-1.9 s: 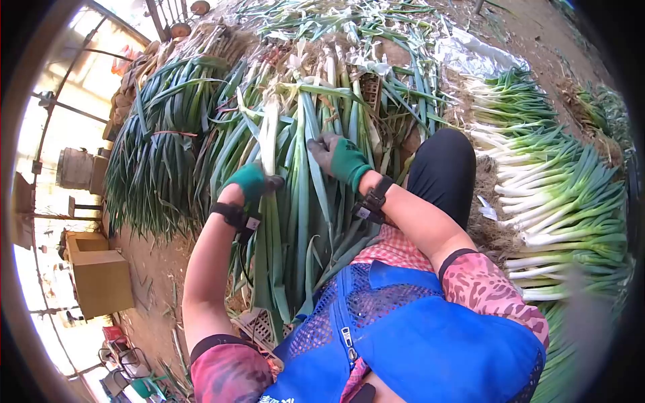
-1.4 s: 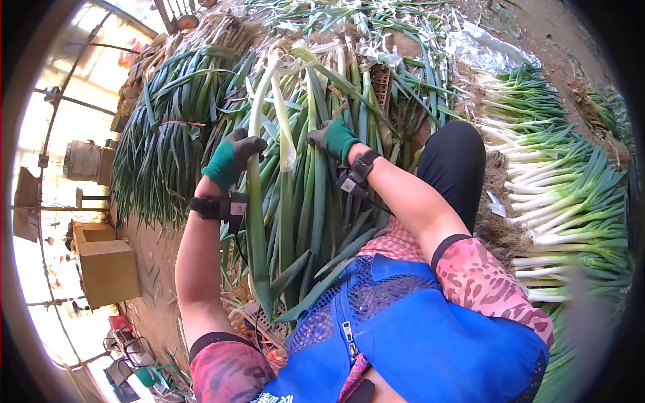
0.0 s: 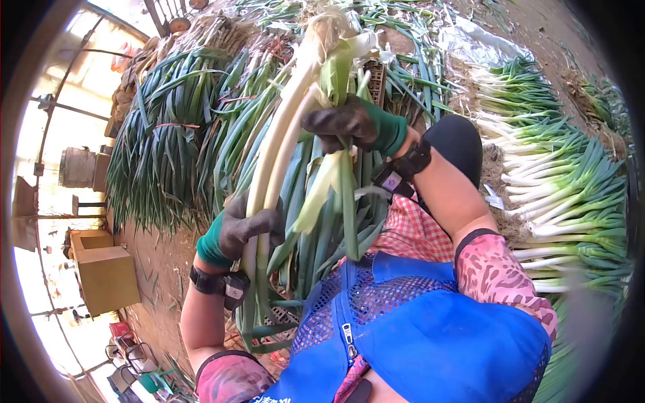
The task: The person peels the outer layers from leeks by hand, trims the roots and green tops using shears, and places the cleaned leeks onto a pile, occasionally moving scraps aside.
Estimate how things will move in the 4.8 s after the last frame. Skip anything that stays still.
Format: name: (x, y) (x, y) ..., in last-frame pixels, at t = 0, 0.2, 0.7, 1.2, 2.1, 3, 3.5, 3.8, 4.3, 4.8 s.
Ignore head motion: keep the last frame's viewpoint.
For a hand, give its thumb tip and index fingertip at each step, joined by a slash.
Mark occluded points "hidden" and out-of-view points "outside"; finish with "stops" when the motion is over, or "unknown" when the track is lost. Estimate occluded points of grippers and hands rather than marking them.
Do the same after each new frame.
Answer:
pair of white-stemmed leeks: (262, 196) (260, 219) (264, 235) (280, 216) (300, 196) (398, 181) (360, 190) (334, 180) (295, 190) (332, 209)
handful of outer leek leaves: (338, 126) (403, 67) (482, 59) (346, 97) (353, 135) (444, 70) (555, 111) (475, 211) (375, 11) hidden
left hand: (275, 220)/(280, 213) (266, 250)/(268, 241) (263, 274)/(265, 263) (294, 236)/(295, 227) (293, 216)/(289, 199) (352, 203)/(354, 188) (346, 225)/(350, 206) (334, 205)/(339, 196) (303, 207)/(312, 201) (339, 238)/(331, 195)
right hand: (333, 128)/(306, 125) (404, 44)/(398, 36) (490, 23)/(487, 26) (350, 111)/(331, 93) (362, 133)/(344, 123) (437, 74)/(428, 73) (567, 100)/(564, 96) (477, 240)/(482, 232) (359, 2)/outside (411, 105)/(393, 93)

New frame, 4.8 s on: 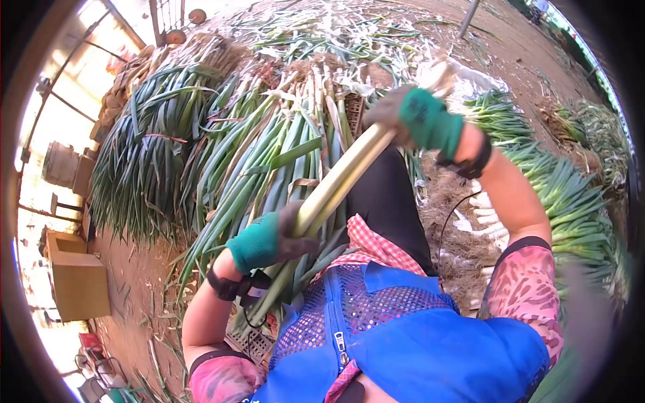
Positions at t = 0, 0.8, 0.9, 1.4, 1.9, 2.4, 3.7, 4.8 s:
pair of white-stemmed leeks: (317, 210) (548, 277) (545, 274) (550, 268) (579, 310) (549, 298) (551, 269) (551, 269)
left hand: (318, 246)/(311, 209) (343, 208)/(346, 190) (345, 212)/(345, 196) (340, 202)/(332, 190) (334, 188)/(325, 171) (326, 171)/(319, 157) (345, 205)/(345, 204) (344, 195)/(340, 192)
right hand: (385, 132)/(370, 121) (540, 269)/(544, 276) (528, 271)/(529, 278) (539, 266)/(539, 270) (575, 301)/(573, 304) (551, 277)/(556, 282) (422, 178)/(415, 167) (412, 254)/(413, 252)

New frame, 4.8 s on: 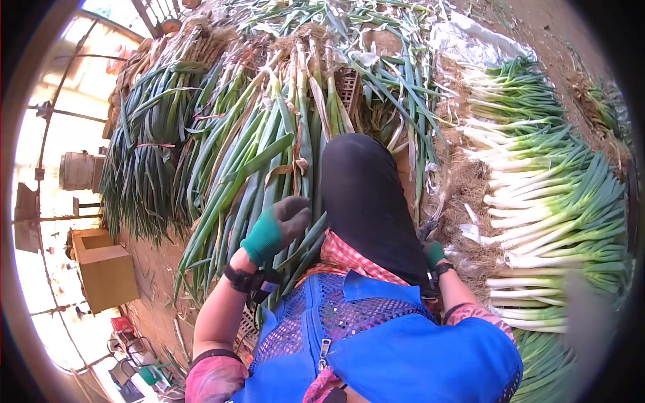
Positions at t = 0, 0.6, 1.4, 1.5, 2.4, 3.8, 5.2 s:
metal trimming tool with hose: (430, 226) (396, 199) (186, 71) (162, 80) (319, 133) (344, 167) (391, 96)
leek with dry outer skin: hidden hidden hidden hidden (301, 132) (323, 169) (331, 166)
left hand: (308, 215)/(309, 206) (323, 212)/(327, 202) (314, 178)/(326, 134) (256, 151)/(271, 114) (322, 158)/(314, 134) (330, 185)/(332, 186) (336, 206)/(343, 197)
right hand: (416, 249)/(418, 247) (407, 213)/(408, 215) (210, 143)/(195, 128) (197, 144)/(177, 132) (334, 191)/(324, 176) (341, 192)/(348, 182) (381, 109)/(381, 106)

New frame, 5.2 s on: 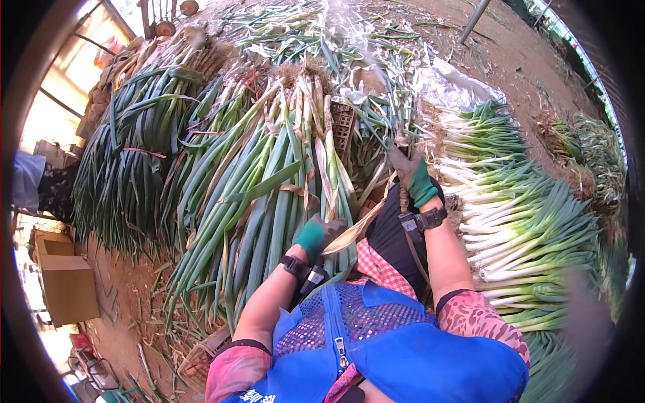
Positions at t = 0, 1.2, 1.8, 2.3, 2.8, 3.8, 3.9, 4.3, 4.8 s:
metal trimming tool with hose: (400, 139) (404, 141) (405, 141) (403, 141) (372, 180) (349, 202) (350, 209) (351, 211) (346, 195)
leek with dry outer skin: (336, 196) (335, 194) (335, 182) (327, 185) (330, 186) (330, 186) (330, 187) (329, 188) (334, 189)
left hand: (337, 234)/(344, 225) (339, 235)/(346, 224) (335, 206)/(340, 197) (328, 209)/(330, 206) (333, 205)/(330, 200) (322, 190)/(328, 199) (322, 191)/(325, 199) (312, 185)/(321, 190) (331, 216)/(337, 207)
right hand: (391, 149)/(390, 147) (395, 157)/(395, 144) (404, 145)/(398, 139) (392, 146)/(391, 149) (368, 196)/(373, 190) (345, 225)/(343, 214) (349, 231)/(345, 220) (349, 229)/(353, 221) (343, 211)/(353, 199)

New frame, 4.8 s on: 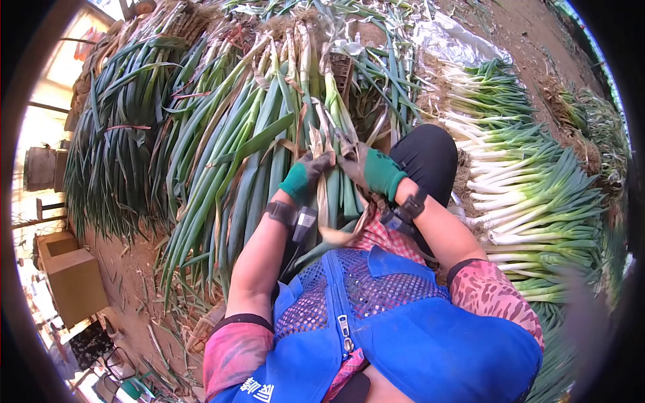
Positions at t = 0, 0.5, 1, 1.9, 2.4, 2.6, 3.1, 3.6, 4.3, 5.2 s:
metal trimming tool with hose: (346, 147) (349, 147) (332, 111) (334, 91) (339, 89) (334, 88) (352, 134) (352, 143) (343, 142) (352, 152)
leek with dry outer skin: (333, 141) (328, 142) (332, 162) (332, 154) (336, 159) (338, 160) (341, 169) (348, 156) (361, 126) (361, 126)
leek with pale green stalk: hidden hidden hidden hidden hidden (310, 112) (310, 112) (310, 112) (309, 109) (329, 129)
left hand: (331, 170)/(336, 160) (318, 161)/(326, 158) (322, 183)/(330, 172) (337, 181)/(334, 188) (334, 189)/(336, 186) (341, 187)/(338, 190) (330, 209)/(321, 203) (337, 205)/(325, 193) (310, 125)/(300, 120) (323, 144)/(321, 154)
right hand: (344, 165)/(354, 152) (348, 168)/(353, 161) (325, 122)/(338, 124) (338, 99)/(348, 94) (343, 98)/(348, 95) (340, 100)/(342, 97) (355, 149)/(360, 146) (351, 167)/(350, 157) (337, 159)/(344, 151) (350, 174)/(356, 169)

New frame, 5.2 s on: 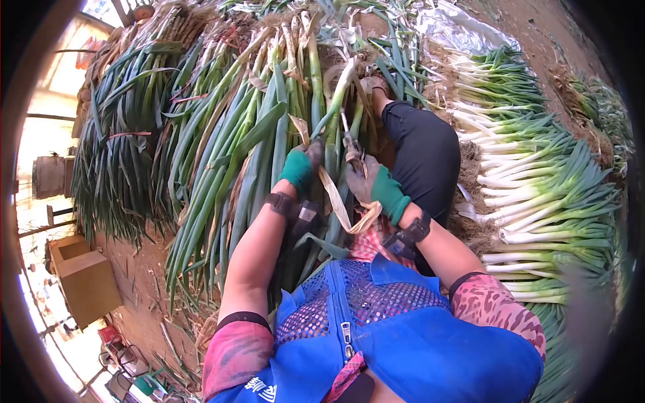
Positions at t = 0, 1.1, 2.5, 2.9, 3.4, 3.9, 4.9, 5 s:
metal trimming tool with hose: (352, 149) (350, 146) (345, 100) (341, 123) (344, 116) (337, 98) (320, 59) (322, 56)
leek with pale green stalk: (324, 126) (320, 123) (324, 140) (344, 129) (344, 129) (344, 129) hidden hidden
thick green leek: (317, 96) (317, 96) (317, 96) (317, 95) (306, 95) (313, 103) (320, 121) (319, 120)
left hand: (321, 142)/(320, 152) (310, 135)/(309, 152) (313, 159)/(311, 173) (325, 131)/(312, 128) (319, 125)/(314, 115) (328, 139)/(319, 136) (336, 155)/(328, 139) (334, 159)/(327, 145)
right hand: (349, 172)/(356, 167) (348, 169)/(361, 165) (346, 118)/(354, 119) (341, 146)/(361, 136) (341, 141)/(350, 132) (336, 119)/(352, 112) (320, 71)/(336, 68) (320, 68)/(335, 64)

